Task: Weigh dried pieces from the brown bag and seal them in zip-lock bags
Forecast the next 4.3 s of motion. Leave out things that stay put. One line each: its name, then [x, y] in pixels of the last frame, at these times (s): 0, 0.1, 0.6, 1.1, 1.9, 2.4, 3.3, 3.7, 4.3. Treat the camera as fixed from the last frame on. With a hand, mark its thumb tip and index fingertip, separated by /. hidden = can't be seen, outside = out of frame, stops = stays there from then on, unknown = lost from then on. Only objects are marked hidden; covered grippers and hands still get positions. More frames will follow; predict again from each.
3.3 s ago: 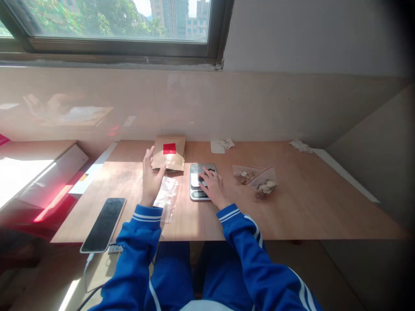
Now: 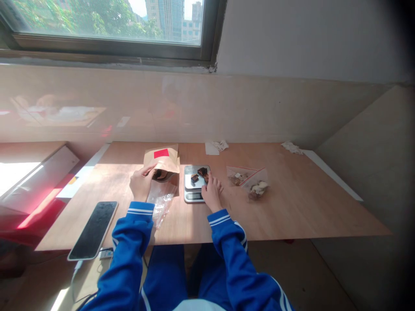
oblong brown dried piece: hidden hidden hidden hidden hidden hidden hidden [211, 185] [228, 189]
tan dried piece: hidden hidden hidden hidden [176, 196] [208, 194] [197, 180] stops
blackish dried piece: hidden hidden hidden hidden hidden [207, 185] [199, 172] [209, 174] [209, 174]
left hand: [154, 170]/[153, 165] [154, 170]/[154, 165] [157, 176]/[157, 170] [162, 176]/[162, 171] [161, 174]/[161, 169] [162, 180]/[163, 174] [160, 185]/[164, 177] stops
right hand: [207, 186]/[209, 172] [208, 187]/[210, 172] [162, 188]/[157, 179] [160, 184]/[155, 177] [181, 202]/[172, 194] [209, 199]/[205, 191] [201, 185]/[194, 179] [206, 184]/[206, 174] [224, 186]/[226, 183]

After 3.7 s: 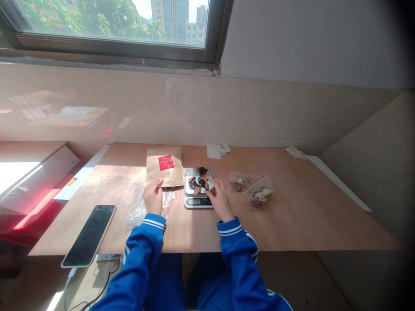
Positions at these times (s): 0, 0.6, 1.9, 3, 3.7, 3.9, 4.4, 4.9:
clear zip-lock bag with red seal: hidden hidden hidden hidden [158, 208] [169, 208] [177, 221] [176, 211]
oblong brown dried piece: [213, 192] [231, 196] stops
left hand: [159, 188]/[163, 181] [158, 188]/[163, 181] [146, 193]/[155, 195] [171, 202]/[176, 196] [162, 205]/[162, 200] [173, 204]/[172, 198] [176, 215]/[175, 200] [160, 205]/[161, 203]
right hand: [207, 190]/[208, 179] [226, 192]/[228, 189] [208, 185]/[207, 179] [233, 189]/[228, 182] [230, 196]/[227, 190] [210, 202]/[204, 198] [181, 206]/[176, 207] [198, 195]/[192, 201]

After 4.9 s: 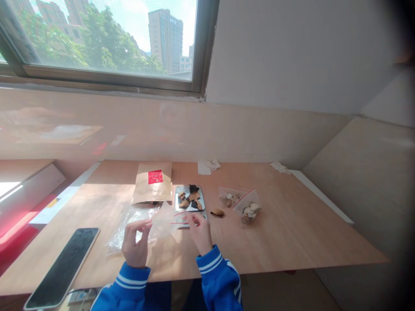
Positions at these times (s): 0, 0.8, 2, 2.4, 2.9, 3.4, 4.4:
blackish dried piece: [199, 205] hidden hidden hidden [188, 202] hidden hidden
left hand: [148, 226]/[149, 223] [159, 222]/[154, 218] [157, 221]/[153, 216] [155, 219]/[150, 214] [153, 218]/[149, 213] [156, 219]/[151, 215] [155, 217]/[153, 214]
right hand: [188, 214]/[182, 220] [197, 202]/[195, 195] [182, 203]/[178, 197] [176, 200]/[175, 189] [195, 202]/[190, 198] [191, 195]/[186, 189] [182, 210]/[181, 203]

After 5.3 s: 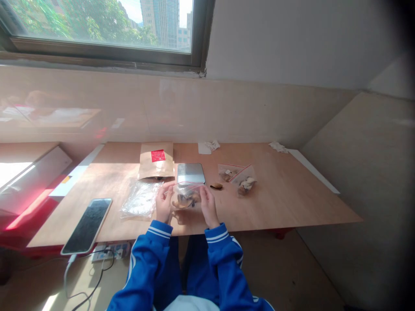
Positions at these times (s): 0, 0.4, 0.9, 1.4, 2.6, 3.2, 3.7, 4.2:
left hand: [171, 188]/[173, 185] [170, 189]/[174, 187] [181, 192]/[183, 190] [172, 191]/[177, 193] [174, 190]/[176, 189] [173, 191]/[176, 190] [175, 191]/[177, 189] [178, 192]/[177, 190]
right hand: [203, 187]/[194, 189] [207, 188]/[199, 188] [201, 190]/[194, 186] [209, 188]/[203, 188] [211, 189]/[209, 189] [213, 190]/[210, 190] [214, 190]/[211, 190] [209, 191]/[208, 189]

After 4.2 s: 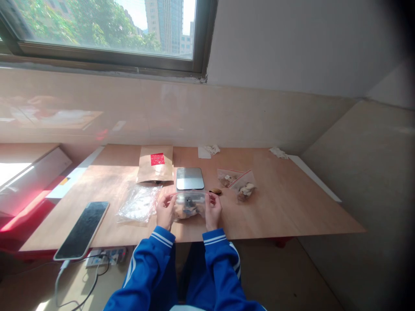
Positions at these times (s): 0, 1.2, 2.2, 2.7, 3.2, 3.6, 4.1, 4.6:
clear zip-lock bag with red seal: [190, 206] [189, 207] [189, 208] [189, 209] [189, 211] [190, 211] [188, 212] [189, 215]
left hand: [176, 196]/[176, 194] [176, 200]/[178, 197] [179, 202]/[179, 200] [181, 205]/[181, 201] [181, 204]/[181, 203] [186, 207]/[185, 205] [182, 202]/[182, 202] [185, 208]/[185, 206]
right hand: [208, 195]/[208, 194] [205, 198]/[204, 196] [199, 199]/[198, 197] [200, 201]/[197, 196] [198, 202]/[198, 202] [198, 204]/[193, 201] [194, 203]/[194, 203] [195, 206]/[192, 203]

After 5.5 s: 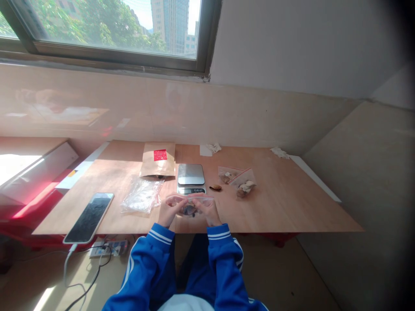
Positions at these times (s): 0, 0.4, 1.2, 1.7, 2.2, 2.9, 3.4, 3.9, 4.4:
clear zip-lock bag with red seal: [189, 207] [188, 205] [191, 206] [190, 206] [195, 210] [251, 195] [254, 192] [245, 190] [245, 190]
oblong brown dried piece: [216, 187] [216, 187] [216, 187] [216, 187] [216, 187] [216, 187] [216, 187] [215, 185] [197, 173]
left hand: [188, 201]/[187, 202] [188, 199]/[188, 198] [189, 199]/[188, 201] [176, 192]/[184, 199] [176, 189]/[193, 194] [158, 189]/[170, 196] [153, 188]/[163, 194] [151, 180]/[150, 171] [154, 172]/[157, 165]
right hand: [193, 200]/[190, 198] [190, 197]/[191, 197] [196, 198]/[195, 201] [214, 190]/[193, 200] [220, 192]/[203, 204] [272, 176]/[278, 177] [240, 187]/[244, 182] [215, 186]/[215, 181] [181, 177]/[179, 170]

